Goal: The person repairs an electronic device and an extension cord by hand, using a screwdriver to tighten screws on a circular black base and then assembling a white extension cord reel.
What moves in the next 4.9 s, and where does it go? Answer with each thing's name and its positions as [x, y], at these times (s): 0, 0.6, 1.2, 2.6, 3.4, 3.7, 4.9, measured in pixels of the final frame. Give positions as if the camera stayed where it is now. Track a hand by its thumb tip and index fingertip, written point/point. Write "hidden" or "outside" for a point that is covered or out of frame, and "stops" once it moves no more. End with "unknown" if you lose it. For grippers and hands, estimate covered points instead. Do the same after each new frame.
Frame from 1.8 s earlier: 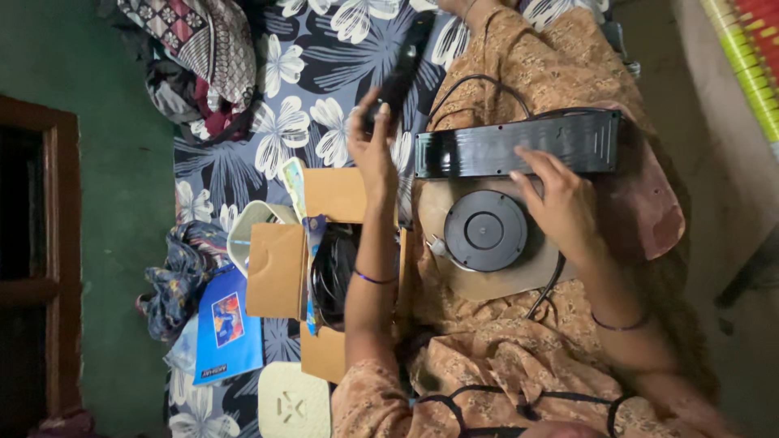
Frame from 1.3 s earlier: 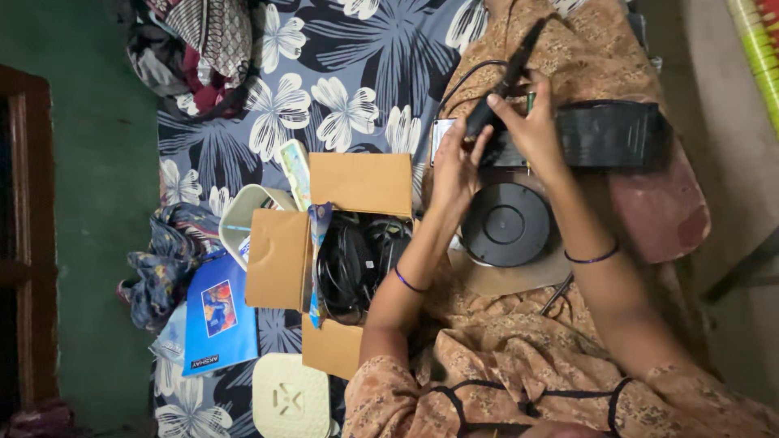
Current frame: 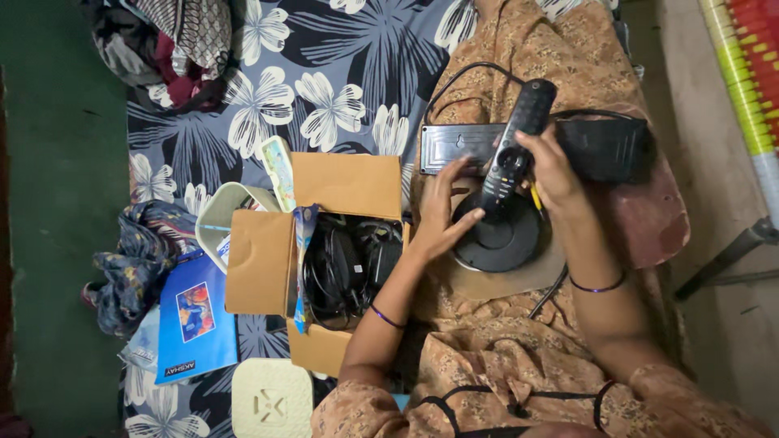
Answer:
black remote control: [516, 148] [488, 152] [481, 154] [486, 152] [480, 151] [479, 154] [466, 167]
left hand: [487, 215]/[467, 160] [491, 225]/[475, 184] [490, 225]/[471, 183] [492, 231]/[476, 188] [492, 229]/[472, 191] [491, 227]/[470, 189] [465, 204]/[453, 159]
right hand: [517, 139]/[519, 122] [492, 166]/[497, 115] [492, 168]/[503, 118] [493, 167]/[505, 124] [487, 156]/[498, 122] [486, 164]/[498, 122] [490, 191]/[486, 158]

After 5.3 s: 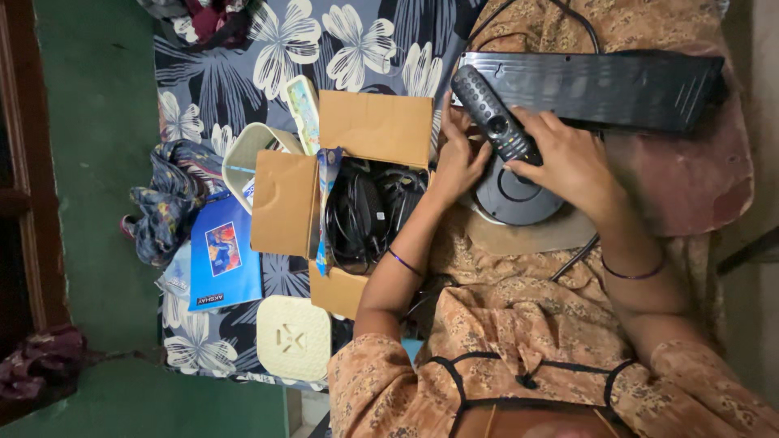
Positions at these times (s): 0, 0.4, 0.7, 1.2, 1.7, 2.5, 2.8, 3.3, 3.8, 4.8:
black remote control: [497, 119] [489, 134] [487, 141] stops
round black and cream extension cord reel: [519, 183] [517, 184] [530, 205] [528, 215] [418, 129] [525, 116] [528, 139] [582, 135] outside [764, 129]
green and yellow screwdriver: hidden hidden hidden [596, 132] [539, 162] [569, 142] [581, 134] [647, 126] hidden hidden
left hand: [488, 144]/[441, 98] [491, 146]/[469, 128] [512, 207]/[506, 174] [516, 214]/[516, 191] [428, 133]/[469, 128] [486, 161]/[483, 115] [410, 108]/[441, 93] [342, 81]/[365, 90] [101, 110]/[133, 96] [509, 107]/[501, 117]
right hand: [509, 166]/[515, 112] [521, 169]/[518, 122] [528, 162]/[522, 137] [571, 132]/[558, 112] [504, 162]/[510, 116] [569, 109]/[560, 81] [544, 122]/[547, 93] [604, 113]/[601, 79] outside outside

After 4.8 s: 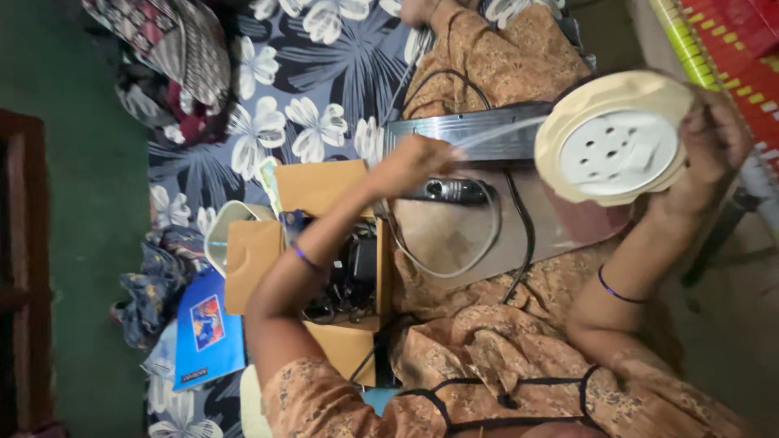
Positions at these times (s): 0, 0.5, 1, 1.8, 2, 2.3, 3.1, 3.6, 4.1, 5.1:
round black and cream extension cord reel: [618, 139] [741, 151] [653, 98] [743, 154] [707, 129] [654, 93] [702, 133] [360, 195] [368, 209] [373, 118]
green and yellow screwdriver: hidden hidden hidden hidden hidden hidden hidden [747, 160] [503, 195] [491, 272]
left hand: [451, 155]/[449, 165] [182, 150]/[181, 156] [405, 130]/[390, 78] [181, 148]/[178, 160] [185, 187]/[171, 200] [345, 113]/[334, 77] [284, 107]/[285, 106] [222, 127]/[222, 128] [317, 137]/[293, 109] [340, 111]/[354, 101]
right hand: [690, 123]/[685, 92] [743, 110]/[726, 81] [709, 110]/[681, 76] [765, 109]/[743, 73] [773, 113]/[750, 76] [729, 105]/[701, 68] [714, 112]/[715, 85] [720, 97]/[710, 91] [458, 195]/[450, 184] [405, 194]/[422, 121]

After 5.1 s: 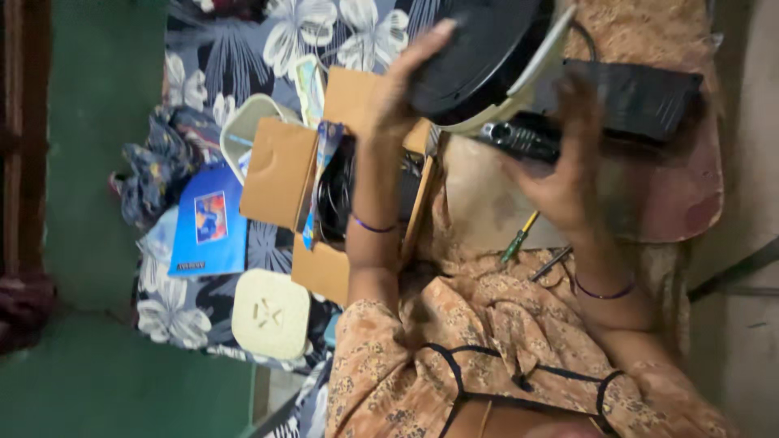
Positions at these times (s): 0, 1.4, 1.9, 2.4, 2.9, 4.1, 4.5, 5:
round black and cream extension cord reel: [491, 58] [530, 78] [535, 89] [584, 111] [540, 106] [546, 93] [555, 120] [571, 119]
left hand: [439, 38]/[453, 29] [427, 59]/[512, 18] [436, 86]/[499, 27] [542, 182]/[580, 91] [451, 84]/[494, 75] [463, 79]/[505, 62] [483, 88]/[521, 85] [560, 176]/[577, 53]
right hand: [493, 156]/[559, 78] [536, 131]/[597, 62] [526, 134]/[537, 90] [608, 109]/[601, 72] [528, 163]/[517, 123] [563, 145]/[546, 116] [550, 168]/[544, 125] [602, 119]/[595, 92]

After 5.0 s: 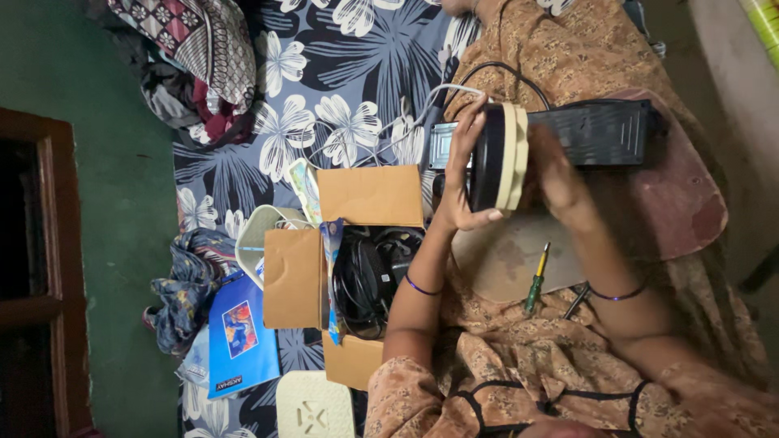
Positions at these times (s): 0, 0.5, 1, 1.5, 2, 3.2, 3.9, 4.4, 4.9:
round black and cream extension cord reel: [498, 157] [464, 136] [474, 144] [489, 144] [475, 138] [494, 148] [451, 117] [475, 121] [491, 122]
left hand: [499, 207]/[478, 110] [407, 137]/[448, 110] [420, 133]/[461, 116] [484, 192]/[465, 113] [442, 160]/[457, 110] [476, 205]/[472, 113] [400, 126]/[437, 96] [427, 117]/[455, 93] [449, 114]/[481, 96]
right hand: [537, 145]/[526, 124] [499, 166]/[490, 142] [483, 190]/[462, 158] [511, 148]/[522, 114] [509, 154]/[506, 125] [536, 136]/[532, 112] [478, 176]/[471, 155] [498, 168]/[479, 141] [504, 158]/[488, 125]

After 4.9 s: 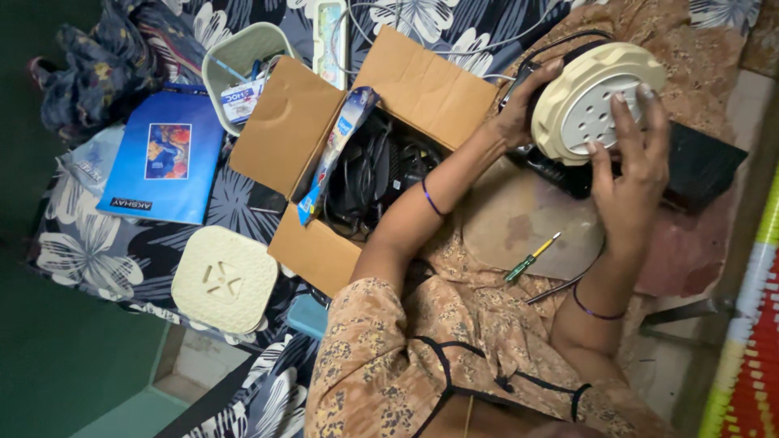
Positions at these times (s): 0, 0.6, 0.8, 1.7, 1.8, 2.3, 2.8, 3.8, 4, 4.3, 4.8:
round black and cream extension cord reel: [596, 102] [594, 124] [594, 127] [603, 113] [605, 117] [605, 107] [620, 168] [617, 126] [624, 155] [620, 159] [584, 124]
left hand: [553, 65]/[592, 68] [553, 100]/[588, 109] [552, 145]/[606, 88] [567, 107]/[609, 80] [578, 102]/[610, 104] [570, 107]/[611, 70] [591, 232]/[656, 146] [581, 163]/[613, 68] [608, 220]/[677, 115] [599, 219]/[676, 126] [529, 90]/[564, 93]
right hand: [589, 147]/[612, 105] [567, 156]/[633, 133] [579, 158]/[622, 165] [602, 154]/[616, 127] [600, 155]/[617, 125] [576, 155]/[635, 111] [626, 158]/[635, 125] [608, 163]/[656, 118] [632, 177]/[640, 136] [653, 168]/[640, 132] [577, 165]/[604, 128]

